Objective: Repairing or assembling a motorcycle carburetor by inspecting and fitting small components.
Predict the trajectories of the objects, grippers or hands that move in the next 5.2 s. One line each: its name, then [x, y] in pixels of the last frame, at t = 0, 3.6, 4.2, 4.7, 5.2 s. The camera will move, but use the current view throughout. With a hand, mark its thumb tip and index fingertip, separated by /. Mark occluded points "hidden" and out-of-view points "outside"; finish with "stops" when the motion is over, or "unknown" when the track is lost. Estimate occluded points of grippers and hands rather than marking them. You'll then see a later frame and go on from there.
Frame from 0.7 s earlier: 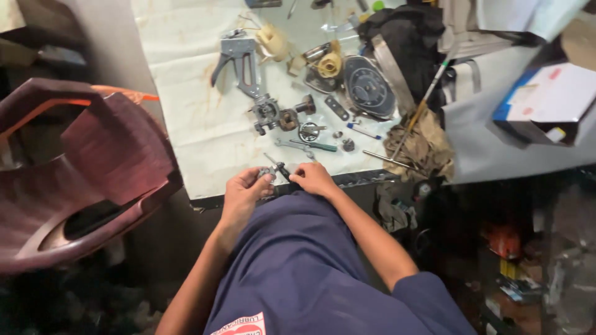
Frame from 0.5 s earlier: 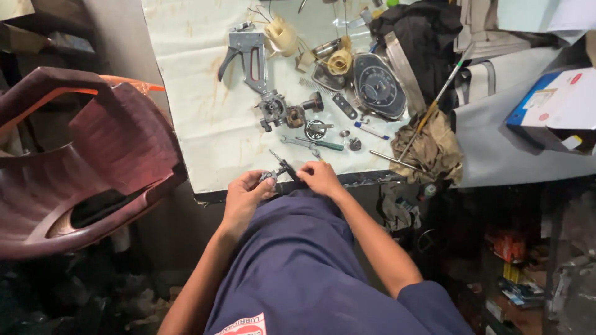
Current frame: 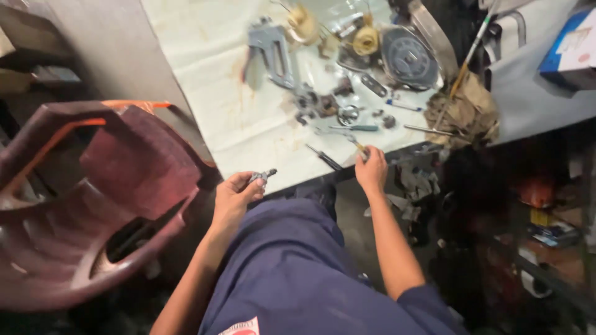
small silver metal valve housing: [259, 178] outside outside outside outside
right hand: [358, 159]/[367, 151] outside outside outside outside

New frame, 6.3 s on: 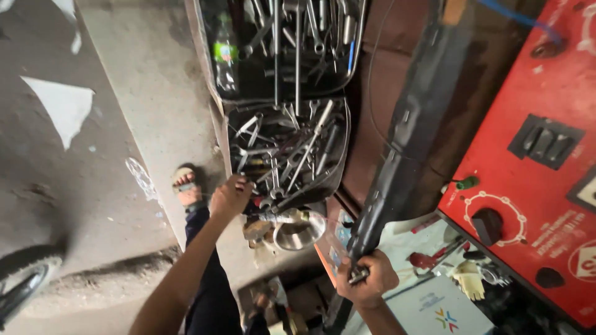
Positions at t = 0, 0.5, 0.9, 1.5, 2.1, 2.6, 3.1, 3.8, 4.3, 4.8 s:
small silver metal valve housing: [359, 274] [357, 267] [355, 263] [350, 262] [342, 267] [332, 267] outside hidden hidden outside
silver open-ended wrench: [292, 115] [292, 115] [292, 115] [292, 115] [275, 100] [213, 249] outside hidden hidden outside
left hand: [251, 183]/[244, 179] [270, 200]/[264, 192] [273, 188]/[261, 170] [292, 146]/[284, 140] [300, 99]/[295, 102] [205, 209]/[209, 214] outside unknown
right hand: [346, 256]/[360, 260] [342, 248]/[360, 253] [339, 243]/[356, 250] [335, 240]/[353, 248] [330, 247]/[346, 255] [311, 255]/[337, 254] outside unknown

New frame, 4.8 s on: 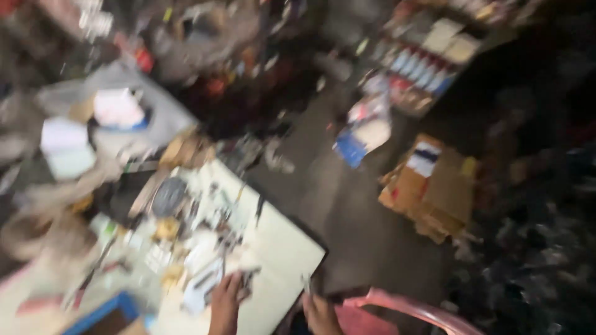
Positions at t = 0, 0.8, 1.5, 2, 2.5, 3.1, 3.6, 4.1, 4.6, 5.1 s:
small silver metal valve housing: [244, 277] [261, 262] [217, 310] outside [204, 329] [205, 319] [217, 323] [215, 316] [197, 309] [179, 319]
silver open-ended wrench: [307, 287] [281, 259] [233, 307] [224, 333] [230, 325] [233, 310] [224, 294] [220, 278] [216, 295] [205, 320]
small black threaded plug: hidden [264, 250] [225, 293] [211, 320] [211, 313] [220, 306] [231, 316] [226, 312] [205, 303] [188, 304]
left hand: [236, 277]/[243, 275] [265, 270]/[260, 257] [221, 316]/[204, 303] [211, 333]/outside [215, 329]/outside [199, 322]/[203, 317] [196, 313]/outside [204, 310]/[208, 329] [200, 303]/[193, 323] [157, 320]/[181, 319]
right hand: [309, 314]/[308, 324] [288, 265]/[282, 258] [234, 316]/[230, 303] outside/[222, 327] [230, 328]/outside [233, 310]/[237, 313] [214, 297]/[214, 291] [215, 286]/[212, 279] [218, 290]/[223, 287] [206, 328]/[200, 313]

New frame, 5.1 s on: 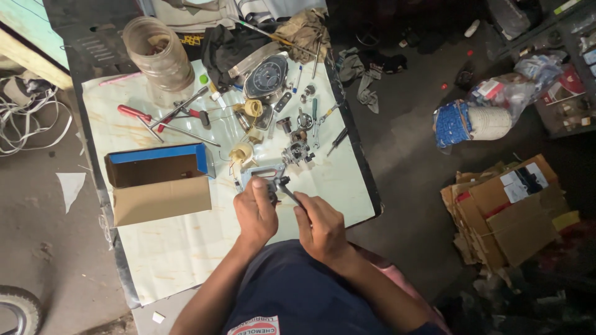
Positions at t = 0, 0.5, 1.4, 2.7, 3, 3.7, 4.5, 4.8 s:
small silver metal valve housing: [273, 188] [278, 219] hidden [284, 208] [289, 214] [286, 205] [277, 198] [284, 206]
silver open-ended wrench: [296, 200] [305, 205] hidden [338, 194] [326, 193] [291, 210] [344, 206] [313, 192]
small black threaded plug: [284, 181] [295, 218] hidden [290, 206] [297, 212] [294, 199] [276, 183] [279, 183]
left hand: [260, 180]/[271, 189] [266, 193]/[281, 222] [287, 210]/[283, 219] [285, 193]/[278, 217] [293, 201]/[286, 221] [283, 213]/[287, 197] [274, 183]/[272, 208] [282, 189]/[280, 210]
right hand: [297, 207]/[297, 193] [303, 202]/[303, 189] [244, 232]/[220, 218] [336, 180]/[326, 169] [313, 161]/[298, 155] [257, 259]/[249, 252] [325, 212]/[324, 202] [329, 186]/[329, 180]

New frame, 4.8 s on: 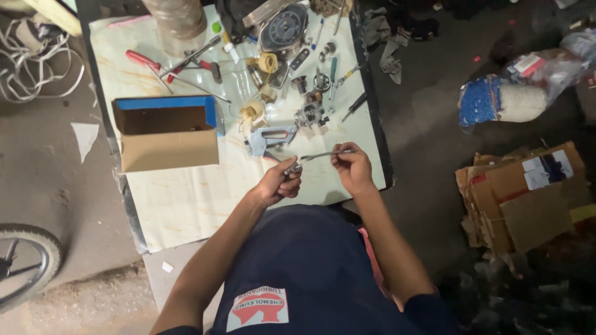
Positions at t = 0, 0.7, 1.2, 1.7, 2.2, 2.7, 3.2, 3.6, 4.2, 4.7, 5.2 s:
small silver metal valve housing: [292, 169] [283, 171] [282, 168] [284, 168] [291, 162] [295, 161] [296, 146] [305, 147] [297, 144] [351, 136] [297, 131]
silver open-ended wrench: [326, 154] [334, 166] [332, 160] stops
small black threaded plug: [289, 145] [296, 147] [296, 147] [302, 152] hidden hidden hidden hidden hidden hidden hidden
left hand: [291, 152]/[287, 174] [285, 157]/[280, 178] [283, 154]/[277, 175] [287, 154]/[281, 175] [294, 145]/[288, 169] [297, 144]/[292, 169] [284, 133]/[303, 146] [290, 136]/[315, 138] [269, 115]/[314, 112] [258, 108]/[308, 103] [271, 112]/[304, 109]
right hand: [341, 154]/[343, 147] [344, 170]/[345, 166] [316, 161]/[315, 155] [302, 158]/[304, 154] [313, 168]/[312, 156] [329, 152]/[322, 149] [327, 152]/[321, 152] [316, 149]/[306, 152] [300, 150]/[309, 140] [340, 144]/[346, 131] [299, 138]/[304, 124]

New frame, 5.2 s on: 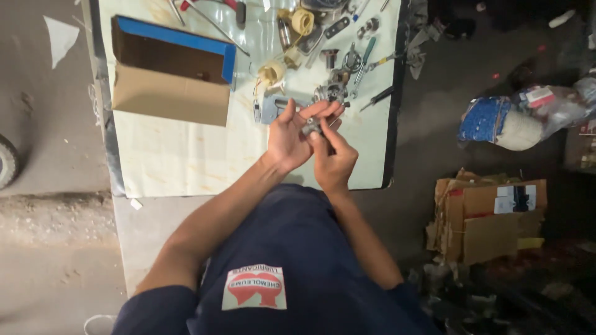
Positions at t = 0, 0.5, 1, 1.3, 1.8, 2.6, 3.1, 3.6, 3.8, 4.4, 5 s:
small silver metal valve housing: [312, 127] [326, 132] [326, 126] [341, 130] [355, 145] [366, 153] [354, 145] [332, 125] [332, 123] [331, 109] [329, 101]
tiny dark metal valve pin: hidden hidden hidden [309, 139] [316, 149] [352, 171] [395, 135] [366, 98] [352, 86] [345, 71] hidden
left hand: [288, 97]/[327, 104] [284, 95]/[326, 100] [295, 101]/[331, 108] [277, 93]/[333, 103] [272, 101]/[345, 111] [356, 147]/[372, 144] [348, 142]/[353, 136] [329, 125]/[331, 119] [329, 120]/[328, 118] [331, 102]/[329, 103] [333, 95]/[328, 96]
right hand: [313, 135]/[322, 120] [337, 133]/[326, 131] [328, 137]/[337, 123] [343, 138]/[346, 120] [370, 147]/[355, 138] [355, 172]/[358, 163] [400, 136]/[394, 136] [371, 96]/[369, 96] [356, 85]/[352, 83] [349, 71]/[344, 72] [351, 73]/[348, 66]

